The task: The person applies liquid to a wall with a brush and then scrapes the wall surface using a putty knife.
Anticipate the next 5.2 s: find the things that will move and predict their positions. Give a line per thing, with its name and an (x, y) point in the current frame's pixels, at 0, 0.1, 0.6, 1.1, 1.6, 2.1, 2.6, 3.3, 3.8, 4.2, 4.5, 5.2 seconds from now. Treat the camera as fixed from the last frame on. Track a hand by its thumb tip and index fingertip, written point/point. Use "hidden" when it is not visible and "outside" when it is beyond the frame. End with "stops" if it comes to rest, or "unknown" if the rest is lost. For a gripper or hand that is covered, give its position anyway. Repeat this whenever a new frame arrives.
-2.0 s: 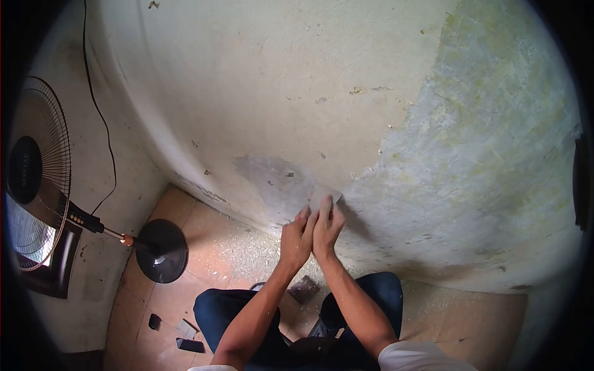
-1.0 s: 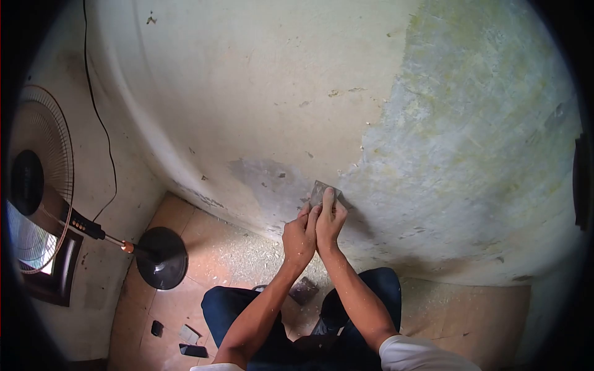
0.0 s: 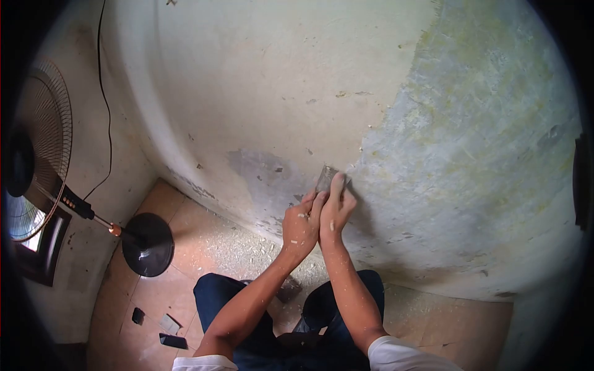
metal putty knife: (328, 185) (327, 186) (333, 190) (341, 172) (343, 194) (349, 187) (352, 183) (356, 181) (349, 158) (359, 157) (367, 149) (377, 125)
left hand: (318, 200)/(319, 202) (318, 201)/(320, 202) (326, 203)/(323, 202) (333, 193)/(333, 196) (336, 212)/(340, 226) (341, 207)/(346, 222) (345, 207)/(349, 212) (347, 202)/(351, 222) (339, 183)/(346, 209) (346, 175)/(354, 199) (354, 168)/(361, 187) (363, 152)/(368, 178)
right hand: (340, 178)/(320, 189) (337, 181)/(319, 190) (345, 181)/(325, 189) (352, 164)/(335, 173) (351, 187)/(329, 194) (350, 187)/(332, 194) (355, 183)/(333, 195) (359, 176)/(340, 196) (353, 154)/(329, 172) (361, 146)/(336, 165) (370, 140)/(344, 159) (379, 121)/(350, 144)

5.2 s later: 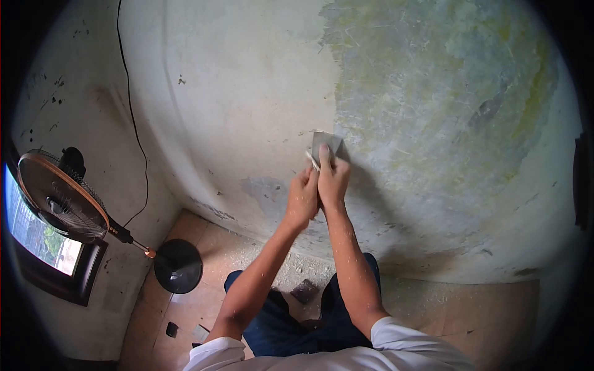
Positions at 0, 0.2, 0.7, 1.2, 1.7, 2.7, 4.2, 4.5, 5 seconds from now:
metal putty knife: (323, 149) (324, 153) (327, 140) (333, 150) (328, 141) (328, 96) (333, 53) (333, 85) (342, 81)
left hand: (315, 168)/(324, 183) (314, 164)/(323, 178) (322, 155)/(331, 171) (325, 162)/(337, 174) (325, 164)/(334, 185) (324, 122)/(337, 140) (329, 74)/(346, 98) (331, 102)/(347, 124) (339, 100)/(351, 126)
right hand: (323, 147)/(309, 164) (324, 144)/(310, 163) (329, 136)/(315, 155) (332, 136)/(319, 159) (330, 137)/(319, 155) (330, 95)/(320, 122) (334, 48)/(319, 69) (336, 78)/(323, 98) (343, 72)/(330, 90)

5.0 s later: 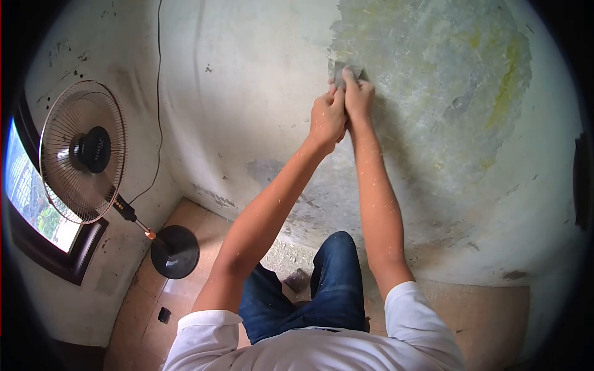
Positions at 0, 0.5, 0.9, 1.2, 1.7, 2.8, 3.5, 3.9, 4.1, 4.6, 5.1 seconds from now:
metal putty knife: (343, 78) (338, 54) (336, 56) (339, 55) (188, 297) (257, 253) (413, 46) outside (384, 2) outside outside
left hand: (341, 90)/(349, 110) (336, 66)/(344, 85) (334, 68)/(340, 86) (337, 63)/(341, 83) (205, 244)/(211, 238) (263, 260)/(267, 266) (410, 35)/(415, 55) outside/(419, 7) (384, 4)/(392, 16) (376, 3)/(380, 19) outside/(385, 5)
right hand: (345, 71)/(334, 84) (341, 48)/(329, 65) (338, 52)/(328, 67) (340, 48)/(327, 61) (388, 264)/(382, 264) (370, 272)/(374, 264) (416, 48)/(396, 53) outside outside/(360, 1) outside outside

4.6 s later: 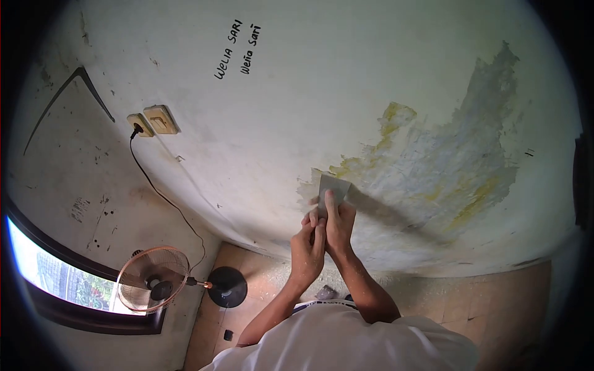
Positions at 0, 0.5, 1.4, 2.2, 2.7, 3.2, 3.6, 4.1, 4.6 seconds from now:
metal putty knife: (329, 198) (330, 192) (350, 165) (361, 168) (370, 153) (408, 100) (384, 169) (397, 165) (401, 156)
left hand: (319, 224)/(325, 230) (321, 216)/(326, 225) (336, 200)/(337, 213) (355, 202)/(360, 209) (364, 188)/(371, 189) (393, 161)/(395, 162) (369, 204)/(374, 199) (382, 203)/(384, 205) (386, 199)/(388, 201)
right hand: (331, 191)/(311, 205) (334, 179)/(315, 196) (359, 153)/(333, 175) (371, 152)/(349, 178) (384, 128)/(358, 155) (422, 91)/(391, 115) (396, 153)/(372, 178) (409, 151)/(385, 174) (410, 146)/(389, 169)

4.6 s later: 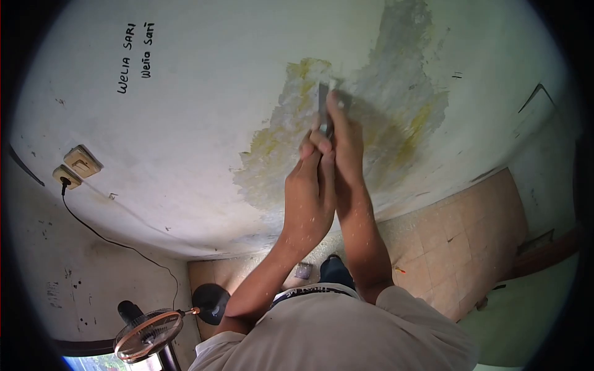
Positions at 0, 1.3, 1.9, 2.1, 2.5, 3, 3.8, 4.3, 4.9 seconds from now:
metal putty knife: (326, 109) (362, 100) (364, 150) (369, 170) (348, 123) (353, 93) (394, 30) (390, 26) (367, 67)
left hand: (324, 155)/(327, 158) (373, 139)/(372, 127) (353, 181)/(356, 167) (347, 190)/(353, 167) (216, 154)/(226, 125) (183, 123)/(182, 88) (175, 127)/(183, 98) (175, 126)/(181, 102) (174, 131)/(181, 106)
right hand: (332, 96)/(318, 126) (370, 76)/(357, 104) (358, 158)/(352, 152) (357, 180)/(375, 154) (348, 144)/(361, 110) (345, 101)/(357, 76) (393, 46)/(397, 22) (389, 44)/(394, 24) (363, 91)/(369, 62)

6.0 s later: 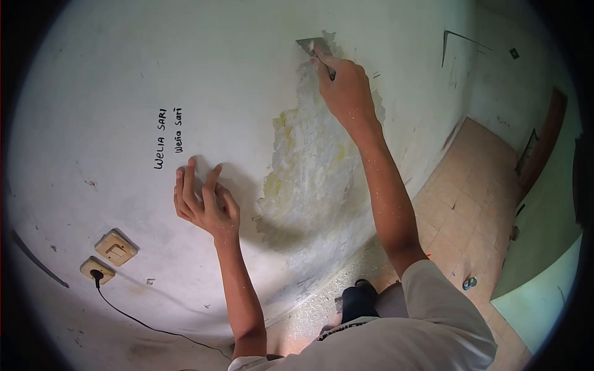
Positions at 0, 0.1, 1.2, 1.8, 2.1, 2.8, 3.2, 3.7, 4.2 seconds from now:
metal putty knife: (316, 52) (314, 88) (305, 137) (304, 89) (305, 97) (306, 98) (309, 62) hidden hidden
left hand: (213, 189)/(219, 168) (212, 190)/(218, 169) (210, 192)/(218, 174) (210, 194)/(219, 178) (210, 195)/(219, 180) (210, 194)/(219, 179) (209, 196)/(220, 182) (257, 274)/(251, 259) (296, 270)/(299, 265)
right hand: (320, 73)/(318, 60) (316, 89)/(315, 77) (308, 144)/(303, 126) (307, 113)/(306, 100) (306, 114)/(304, 98) (309, 106)/(306, 91) (311, 80)/(307, 62) (402, 292)/(407, 281) (404, 291)/(406, 284)

